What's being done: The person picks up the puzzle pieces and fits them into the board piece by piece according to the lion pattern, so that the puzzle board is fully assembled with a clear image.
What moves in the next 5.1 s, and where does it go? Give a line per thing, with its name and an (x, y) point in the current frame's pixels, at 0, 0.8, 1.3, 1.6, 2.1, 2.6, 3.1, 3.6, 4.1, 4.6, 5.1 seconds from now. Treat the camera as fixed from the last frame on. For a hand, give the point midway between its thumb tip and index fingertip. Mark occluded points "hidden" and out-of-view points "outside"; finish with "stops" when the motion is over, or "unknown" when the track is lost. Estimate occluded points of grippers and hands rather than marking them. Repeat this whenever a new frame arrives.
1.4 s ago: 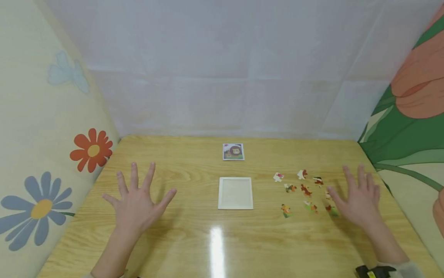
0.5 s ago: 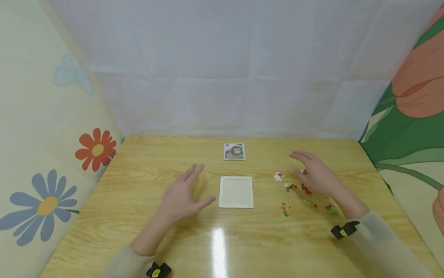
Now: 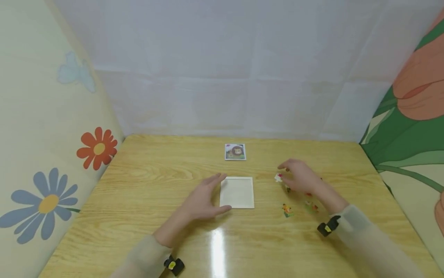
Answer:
white puzzle piece with pink mark: (279, 178) (279, 178) (269, 174) (256, 173) (233, 184) (228, 183) stops
right hand: (264, 172) (263, 178) (254, 174) (241, 172) (219, 182) (215, 183) (215, 183) (224, 173) (264, 151) (287, 157) (289, 166)

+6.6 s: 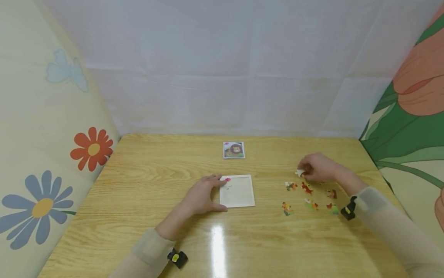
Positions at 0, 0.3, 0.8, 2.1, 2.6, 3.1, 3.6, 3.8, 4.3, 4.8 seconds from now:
white and brown puzzle piece: (301, 172) (299, 167) (291, 160) (260, 158) (248, 168) (238, 179) (237, 181) stops
right hand: (286, 172) (284, 167) (275, 160) (246, 158) (234, 168) (224, 179) (224, 182) stops

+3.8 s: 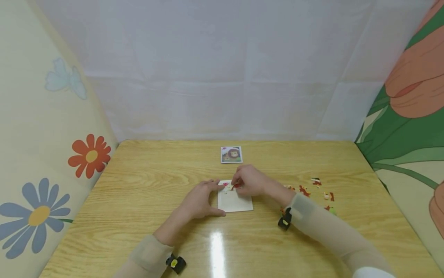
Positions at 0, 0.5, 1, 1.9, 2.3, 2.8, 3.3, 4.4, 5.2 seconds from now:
brown puzzle piece with dark green corner: (316, 181) (316, 181) (316, 181) (316, 181) (316, 181) (316, 181) (317, 182) (307, 175) (270, 171)
right hand: (221, 186) (221, 186) (221, 186) (266, 159) (285, 160) (298, 170) (299, 181) (291, 174) (254, 171)

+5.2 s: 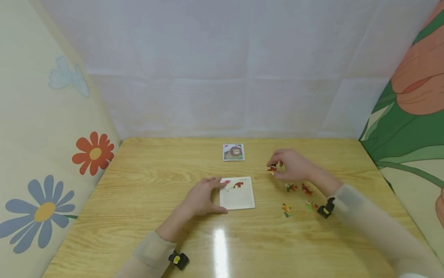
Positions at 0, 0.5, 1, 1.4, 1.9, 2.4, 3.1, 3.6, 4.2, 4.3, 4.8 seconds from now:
brown puzzle piece with dark green corner: (272, 169) (257, 173) (249, 179) (247, 183) stops
right hand: (256, 169) (241, 173) (234, 179) (232, 183) (231, 184) (231, 184) (231, 185) (232, 184) (232, 182) (231, 182) (251, 165)

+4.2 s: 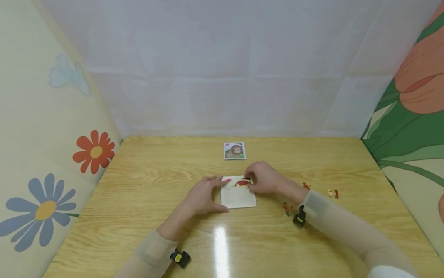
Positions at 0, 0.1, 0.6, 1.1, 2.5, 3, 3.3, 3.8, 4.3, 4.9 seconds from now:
white, green and orange puzzle piece: (292, 187) (292, 187) (292, 187) (292, 187) (291, 186) (282, 180) (282, 180) (268, 173) (248, 176) (233, 189)
right hand: (232, 181) (232, 180) (252, 164) (271, 164) (275, 186) (268, 180) (267, 180) (253, 176) (233, 178) (219, 188)

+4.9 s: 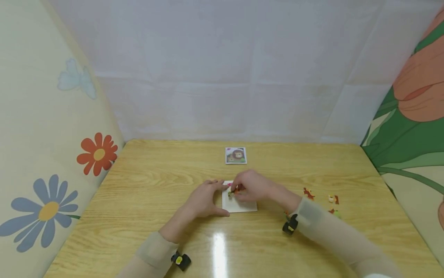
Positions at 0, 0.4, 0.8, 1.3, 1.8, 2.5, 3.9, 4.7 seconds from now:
right hand: (220, 192) (219, 194) (218, 195) (217, 195) (221, 191) (266, 170) (294, 192) (292, 192)

